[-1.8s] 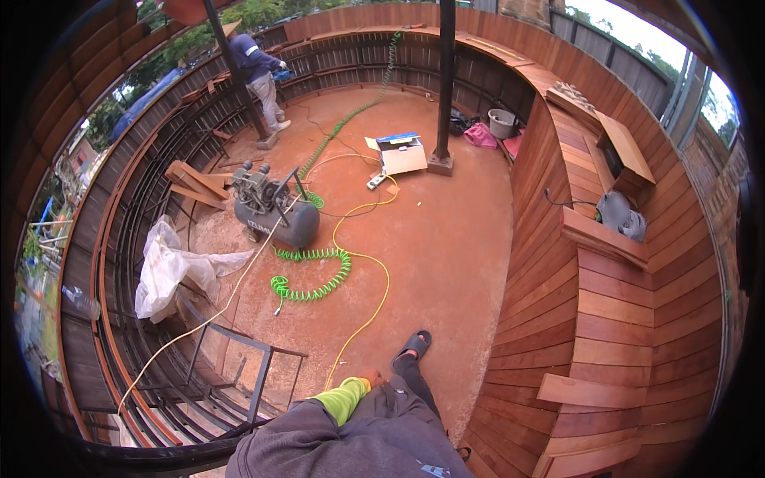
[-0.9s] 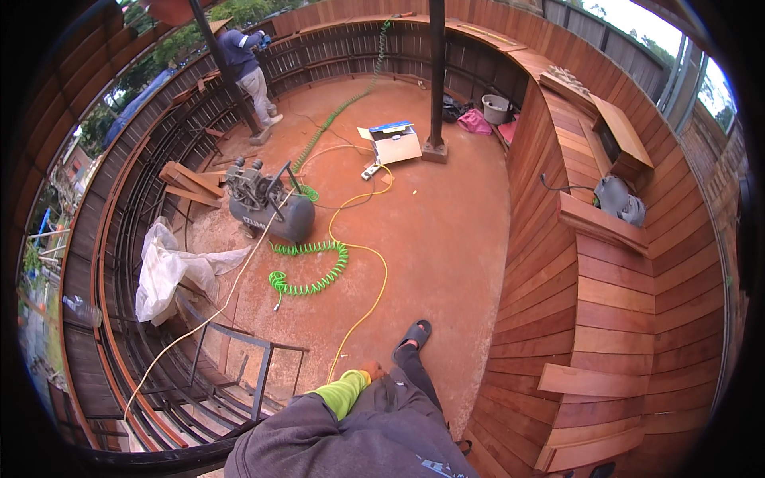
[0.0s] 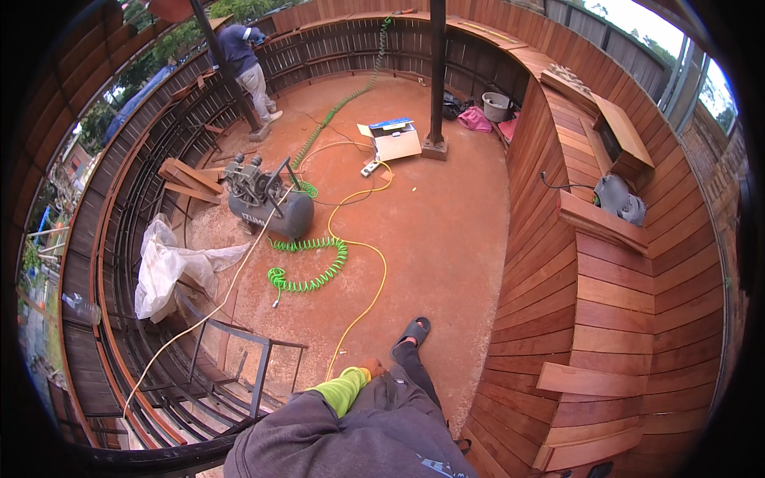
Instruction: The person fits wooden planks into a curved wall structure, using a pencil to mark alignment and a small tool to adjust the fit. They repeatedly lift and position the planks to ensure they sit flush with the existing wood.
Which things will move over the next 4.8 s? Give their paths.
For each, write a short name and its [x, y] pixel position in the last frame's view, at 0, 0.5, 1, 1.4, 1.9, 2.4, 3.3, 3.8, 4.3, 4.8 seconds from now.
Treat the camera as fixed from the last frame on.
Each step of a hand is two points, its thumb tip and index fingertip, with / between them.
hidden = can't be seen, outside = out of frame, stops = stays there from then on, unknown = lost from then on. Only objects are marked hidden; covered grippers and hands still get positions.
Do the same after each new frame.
reddish wooden plank: [592, 381] [592, 381] [592, 381] [592, 381] [592, 381] [592, 381] [585, 371] [605, 420] [594, 438] [596, 446]
blue pencil: hidden hidden hidden hidden hidden [554, 475] [554, 468] outside outside outside
left hand: [385, 372]/[380, 370] [384, 371]/[380, 369] [389, 371]/[383, 369] [396, 370]/[386, 368] [388, 368]/[382, 371] [455, 358]/[453, 355] [562, 368]/[554, 352] [598, 423]/[588, 424] [593, 446]/[582, 445] [596, 452]/[584, 454]
right hand: [563, 474]/[569, 476] [564, 473]/[569, 474] [566, 469]/[573, 469] [578, 434]/[588, 428] [577, 441]/[588, 432] outside/[562, 475] [547, 472]/[562, 473] outside [544, 474]/[547, 472] [551, 472]/[556, 474]

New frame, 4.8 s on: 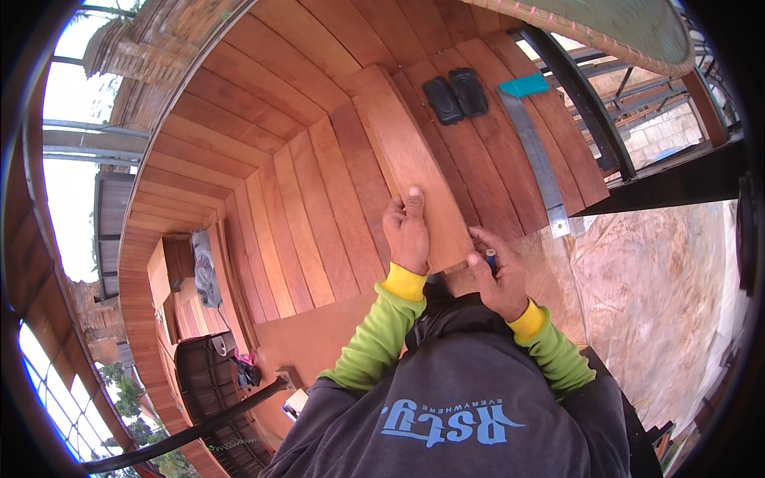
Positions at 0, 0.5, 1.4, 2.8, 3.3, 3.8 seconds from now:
blue pencil: [491, 261] [494, 262] [488, 257] [512, 242] stops
left hand: [414, 187]/[428, 194] [415, 192]/[428, 198] [455, 270]/[427, 225] stops
right hand: [471, 254]/[472, 231] [472, 257]/[472, 236] [467, 253]/[468, 234] [502, 238]/[494, 235] unknown

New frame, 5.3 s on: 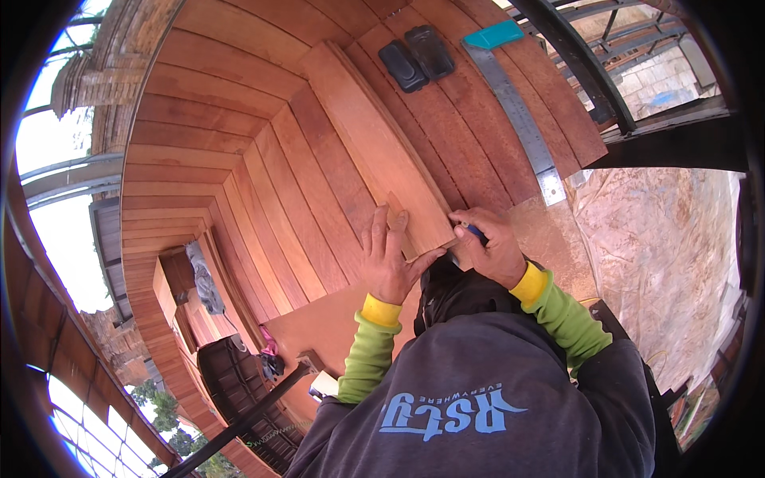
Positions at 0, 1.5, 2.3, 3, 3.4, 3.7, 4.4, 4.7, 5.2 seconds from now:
blue pencil: [475, 232] [482, 238] [484, 213] [355, 28] [337, 28] [338, 29] [345, 33] [332, 25] [357, 55]
left hand: [438, 251]/[403, 214] [439, 248]/[405, 212] [395, 151]/[351, 106] [405, 154]/[353, 97] [404, 155]/[351, 99] stops
right hand: [459, 230]/[455, 215] [471, 234]/[460, 223] [481, 198]/[466, 191] [348, 27]/[348, 31] [330, 28]/[336, 32] [332, 33]/[347, 36] [338, 34]/[351, 38] [324, 27]/[337, 33] [349, 59]/[369, 64]

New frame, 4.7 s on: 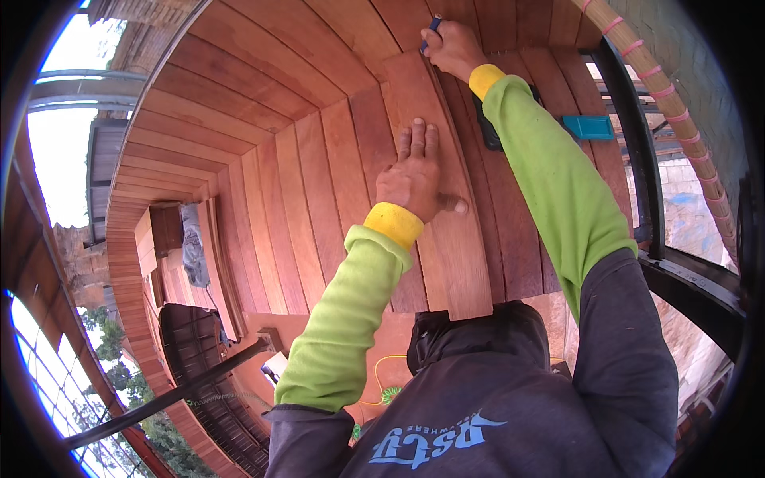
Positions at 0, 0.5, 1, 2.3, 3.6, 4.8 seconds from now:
blue pencil: [429, 33] [451, 84] [510, 295] [464, 101] [424, 32] [541, 313]
left hand: [455, 209]/[426, 125] [457, 210]/[425, 123] [449, 202]/[424, 121] [451, 207]/[425, 121] [455, 211]/[424, 126] [458, 188]/[410, 119]
right hand: [421, 32]/[430, 44] [444, 86]/[458, 97] [502, 293]/[502, 292] [456, 108]/[464, 117] [417, 36]/[425, 47] [539, 310]/[534, 317]

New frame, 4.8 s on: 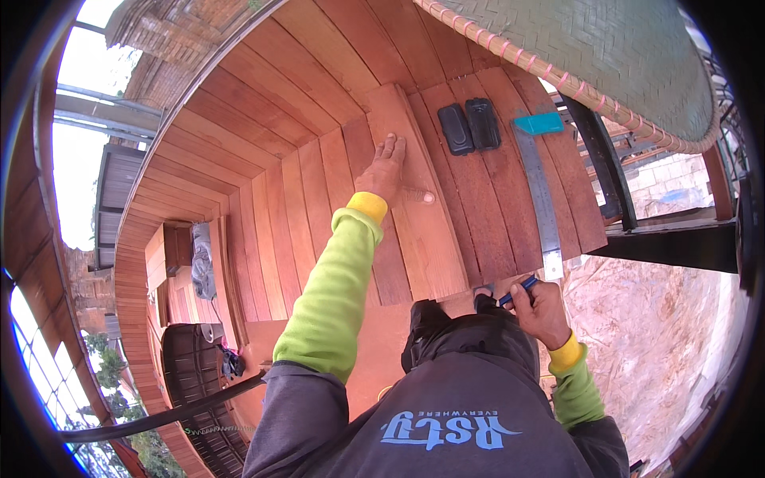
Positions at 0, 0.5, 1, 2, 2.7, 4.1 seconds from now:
reddish wooden plank: [420, 189] [384, 202] [351, 226] stops
reddish wooden plank: [440, 185] [440, 185] [428, 190] [295, 247] [226, 266] [226, 287]
blue pencil: [516, 290] [519, 274] [518, 237] [525, 213] [525, 193] [523, 188]
left hand: [431, 191]/[389, 139] [394, 177]/[361, 181] [444, 222]/[395, 214] [323, 309]/[299, 305] [240, 308]/[229, 309] [297, 263]/[282, 261]
right hand: [514, 287]/[511, 296] [514, 266]/[508, 274] [508, 232]/[510, 236] [513, 207]/[514, 211] [516, 192]/[524, 184] [518, 187]/[525, 179]

